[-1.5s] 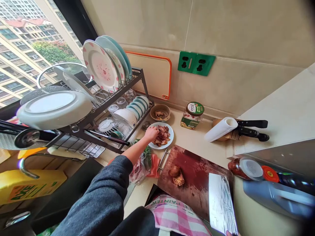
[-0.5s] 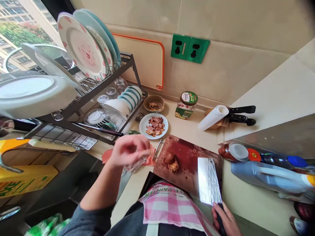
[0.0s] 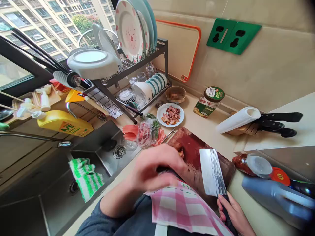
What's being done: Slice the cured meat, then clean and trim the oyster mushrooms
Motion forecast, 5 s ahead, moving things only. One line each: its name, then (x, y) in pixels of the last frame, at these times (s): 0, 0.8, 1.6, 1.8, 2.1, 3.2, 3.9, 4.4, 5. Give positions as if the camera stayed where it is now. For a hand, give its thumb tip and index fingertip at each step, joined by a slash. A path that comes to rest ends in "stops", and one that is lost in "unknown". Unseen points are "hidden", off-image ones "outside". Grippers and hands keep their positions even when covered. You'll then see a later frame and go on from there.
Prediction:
steel cleaver with black handle: (214, 176) (234, 188) (201, 169) (199, 167) (192, 152) (204, 177) (204, 174) (199, 177) (199, 172)
chunk of cured meat: (181, 153) (195, 153) (195, 156) (195, 156) (201, 156) stops
left hand: (170, 167)/(170, 156) (188, 155)/(187, 152) (189, 162)/(189, 157) (189, 162)/(190, 157) (189, 163)/(190, 156) (184, 155)/(187, 149) (192, 167)/(192, 165) (193, 165)/(193, 165) (192, 164)/(193, 165)
right hand: (218, 194)/(220, 205) (240, 212)/(241, 223) (210, 189)/(207, 189) (208, 187)/(206, 188) (197, 168)/(196, 169) (212, 194)/(209, 192) (212, 195)/(210, 196) (212, 201)/(211, 202) (212, 196)/(211, 197)

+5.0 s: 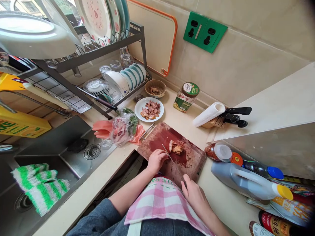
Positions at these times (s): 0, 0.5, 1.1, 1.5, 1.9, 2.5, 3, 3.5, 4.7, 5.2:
steel cleaver with black handle: (174, 164) (169, 152) (166, 151) (175, 165) (170, 152) (164, 149) (174, 164) (169, 155) (170, 161) (173, 163)
right hand: (185, 183)/(184, 184) (175, 167)/(174, 168) (173, 164)/(172, 164) (184, 183)/(183, 184) (177, 168)/(176, 168) (171, 163)/(170, 163) (182, 180)/(181, 181) (178, 171)/(177, 171) (181, 176)/(180, 176) (185, 180)/(184, 180)

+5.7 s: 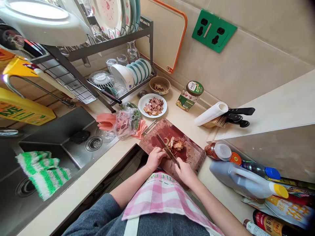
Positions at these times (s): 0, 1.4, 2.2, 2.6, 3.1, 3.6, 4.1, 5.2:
steel cleaver with black handle: (168, 150) (171, 156) (171, 159) (165, 149) (163, 149) (164, 152) (169, 157) (169, 157)
right hand: (176, 164)/(174, 164) (180, 169)/(179, 169) (182, 173)/(181, 174) (173, 162)/(172, 162) (173, 163)/(171, 162) (175, 167)/(173, 167) (178, 172)/(177, 172) (179, 171)/(179, 172)

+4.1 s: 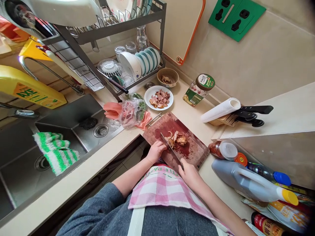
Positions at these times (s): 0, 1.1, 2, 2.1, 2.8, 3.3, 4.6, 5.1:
steel cleaver with black handle: (171, 150) (171, 150) (193, 164) (194, 167) (184, 164) (178, 163) (161, 105) (171, 108)
bunch of cured meat slices: (172, 140) (172, 140) (171, 142) (172, 143) (174, 144) (172, 144) (155, 90) (159, 97)
left hand: (165, 146)/(167, 149) (165, 148)/(167, 150) (166, 147)/(171, 135) (167, 149)/(174, 135) (170, 150)/(175, 136) (172, 151)/(175, 140) (156, 98)/(157, 92) (155, 96)/(157, 94)
right hand: (179, 165)/(178, 165) (181, 164)/(180, 165) (200, 179)/(198, 180) (201, 183)/(198, 184) (186, 176)/(187, 181) (180, 175)/(181, 180) (162, 109)/(164, 109) (171, 115)/(173, 117)

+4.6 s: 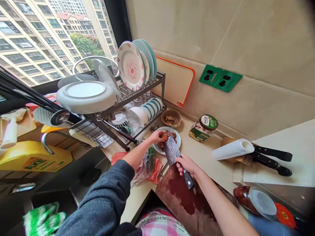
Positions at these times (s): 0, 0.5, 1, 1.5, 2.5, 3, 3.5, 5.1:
steel cleaver with black handle: (173, 154) (184, 157) (234, 201) (242, 235) (227, 222) stops
chunk of cured meat: (200, 187) (200, 187) (200, 187) (199, 186) (192, 197) (192, 190) (191, 197) (196, 196)
left hand: (164, 142)/(164, 135) (162, 138)/(164, 136) (183, 168)/(185, 165) (197, 194)/(198, 181) (201, 207)/(194, 193) (195, 196)/(192, 187) (187, 201)/(189, 190) (195, 206)/(199, 192)
right hand: (175, 160)/(177, 159) (187, 167)/(189, 169) (239, 224)/outside outside outside outside outside outside

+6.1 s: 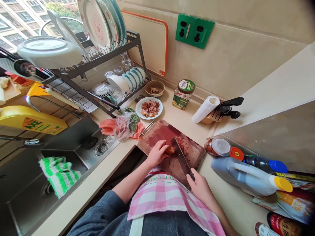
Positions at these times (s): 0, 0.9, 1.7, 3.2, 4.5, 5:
steel cleaver with black handle: (183, 159) (184, 161) (170, 148) (186, 161) (187, 160) (194, 159)
chunk of cured meat: (170, 151) (169, 151) (168, 148) (157, 140) stops
left hand: (167, 154)/(169, 146) (168, 155)/(170, 152) (167, 154)/(170, 153) (175, 148)/(174, 149) (178, 149)/(179, 148) (175, 146)/(175, 146)
right hand: (187, 174)/(189, 178) (197, 177)/(197, 181) (179, 162)/(178, 164) (191, 178)/(190, 180) (192, 174)/(191, 175) (195, 173)/(196, 177)

